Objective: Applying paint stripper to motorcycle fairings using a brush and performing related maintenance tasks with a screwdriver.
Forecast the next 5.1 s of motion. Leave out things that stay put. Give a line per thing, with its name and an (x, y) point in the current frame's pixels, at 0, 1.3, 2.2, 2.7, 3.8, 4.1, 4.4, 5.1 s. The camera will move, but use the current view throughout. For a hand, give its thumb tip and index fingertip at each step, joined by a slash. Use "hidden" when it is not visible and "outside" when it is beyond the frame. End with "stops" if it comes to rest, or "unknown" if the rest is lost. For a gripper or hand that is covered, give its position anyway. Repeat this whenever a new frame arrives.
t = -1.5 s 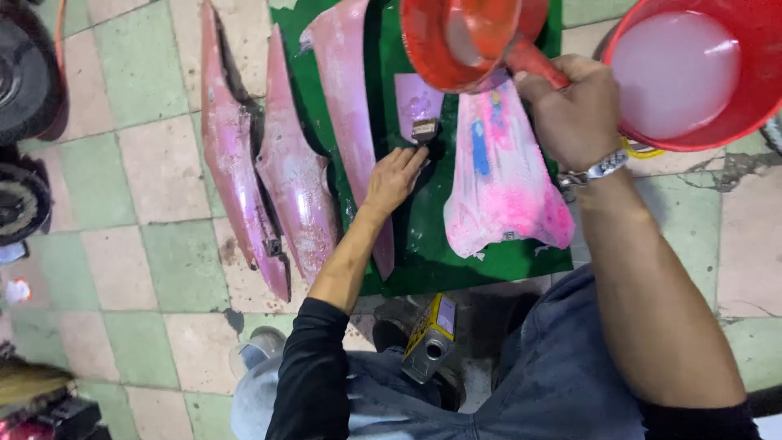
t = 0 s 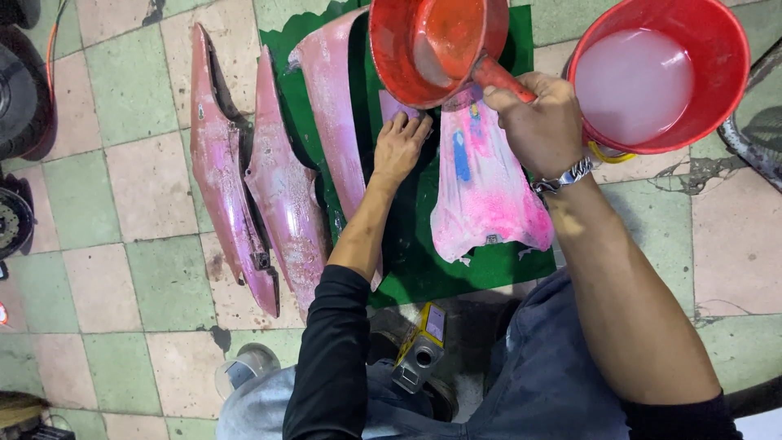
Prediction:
red plastic scoop with handle: (437, 44) (424, 54) (427, 56) (417, 65) (409, 75) (406, 77) (405, 79) (412, 73)
paintbrush with black and orange handle: (415, 115) (398, 138) (373, 106) (393, 156) (398, 171) (388, 161) (390, 161) (393, 136)
left hand: (425, 127)/(429, 115) (400, 149)/(396, 136) (379, 107)/(379, 88) (399, 173)/(393, 160) (408, 194)/(402, 181) (389, 182)/(383, 167) (393, 172)/(387, 161) (393, 135)/(390, 133)
right hand: (491, 93)/(500, 107) (480, 97)/(487, 110) (478, 97)/(490, 113) (477, 100)/(482, 112) (465, 104)/(479, 118) (465, 106)/(473, 119) (460, 106)/(471, 118) (466, 105)/(483, 123)

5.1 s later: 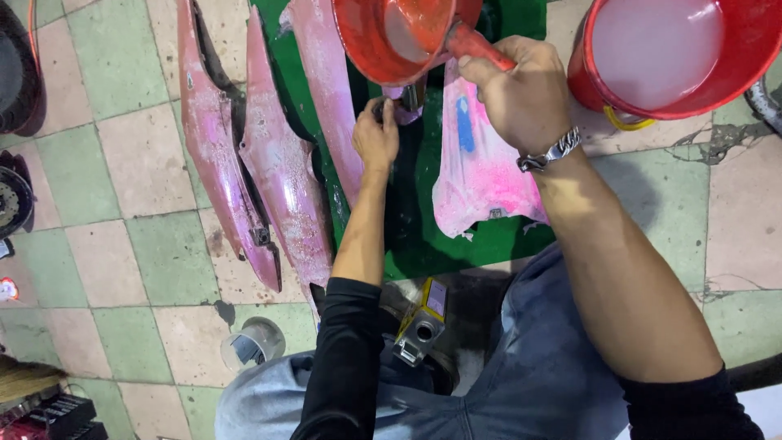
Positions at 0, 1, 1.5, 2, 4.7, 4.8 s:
red plastic scoop with handle: (403, 27) (415, 21) (386, 57) (611, 99) (410, 51) (403, 57)
paintbrush with black and orange handle: (389, 103) (285, 58) (389, 37) stops
left hand: (388, 101)/(386, 100) (272, 90)/(265, 69) (284, 190)/(268, 161) (300, 255)/(291, 222) (406, 273)/(411, 253) (403, 272)/(409, 251)
right hand: (463, 63)/(483, 83) (466, 56)/(478, 76) (458, 62)/(469, 97) (617, 77)/(618, 99) (514, 107)/(493, 100) (497, 117)/(484, 106)

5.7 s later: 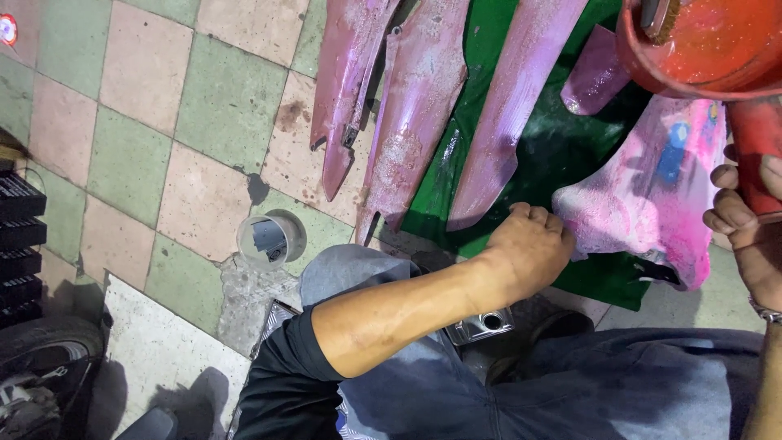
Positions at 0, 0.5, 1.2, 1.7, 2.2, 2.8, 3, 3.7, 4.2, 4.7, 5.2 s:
red plastic scoop with handle: (711, 43) (709, 42) (713, 42) (720, 43) (726, 44) (767, 45) (760, 46) (746, 47) (732, 48) stops
right hand: (762, 170)/(733, 161) (755, 168)/(726, 154) (761, 168)/(734, 159) (766, 168)/(735, 151) (772, 171)/(749, 150) outside outside outside/(768, 143) outside/(763, 147) outside/(760, 152) (781, 165)/(758, 151)

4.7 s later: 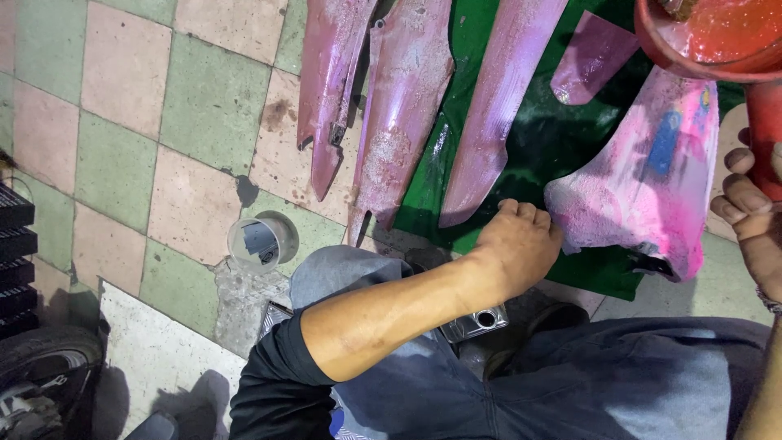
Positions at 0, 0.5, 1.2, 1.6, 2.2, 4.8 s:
red plastic scoop with handle: (716, 34) (717, 33) (707, 36) (622, 51) (625, 57) hidden
paintbrush with black and orange handle: (674, 7) (674, 7) (674, 7) (540, 40) (560, 52) (483, 34)
left hand: (536, 249)/(546, 229) (538, 249)/(548, 227) (537, 109)/(509, 73) (525, 45)/(520, 11) (571, 60)/(552, 41) (444, 36)/(446, 29)
right hand: (775, 161)/(752, 140) (774, 154)/(749, 139) (733, 170)/(740, 159) (653, 188)/(664, 173) (653, 185)/(675, 164) unknown

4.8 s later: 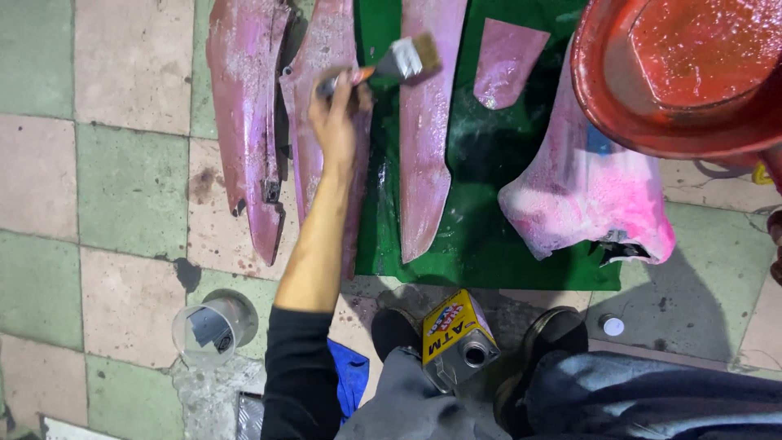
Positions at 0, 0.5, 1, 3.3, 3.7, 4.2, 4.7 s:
red plastic scoop with handle: hidden hidden outside (423, 121) (480, 97) (467, 104) (468, 106)
paintbrush with black and orange handle: (381, 68) outside hidden hidden (268, 166) (279, 177) (282, 155)
left hand: (345, 79)/(346, 72) outside outside unknown

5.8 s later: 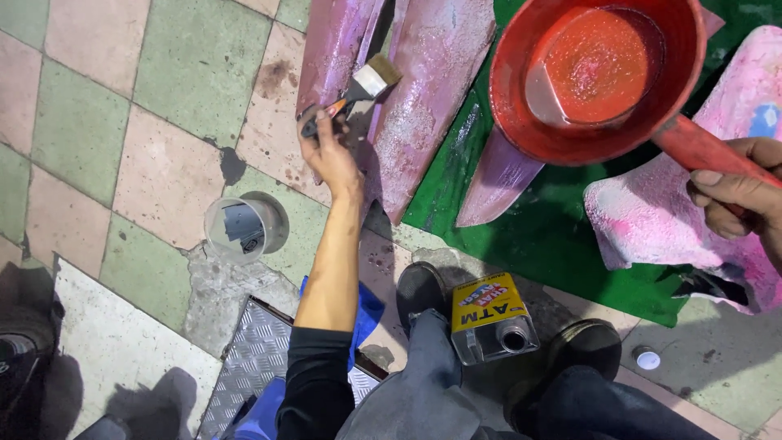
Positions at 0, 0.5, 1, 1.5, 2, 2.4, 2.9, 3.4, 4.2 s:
red plastic scoop with handle: (602, 73) (609, 82) (602, 84) (590, 89) (581, 97) (577, 101) (538, 116) (476, 164) (472, 128)
paintbrush with black and orange handle: (349, 97) (395, 111) (394, 122) (394, 154) (396, 183) (379, 200) (369, 197) (456, 190) (385, 134)
left hand: (324, 117)/(320, 111) (365, 121)/(365, 111) (374, 131)/(375, 121) (374, 162)/(374, 149) (380, 192)/(380, 181) (366, 207)/(368, 197) (332, 221)/(334, 210) (459, 220)/(456, 199) (332, 144)/(336, 137)
right hand: (701, 175)/(708, 171) (705, 184)/(715, 178) (700, 186)/(701, 179) (690, 188)/(691, 181) (679, 195)/(679, 185) (674, 198)/(677, 189) (633, 210)/(632, 198) (577, 229)/(567, 215) (564, 203)/(569, 201)

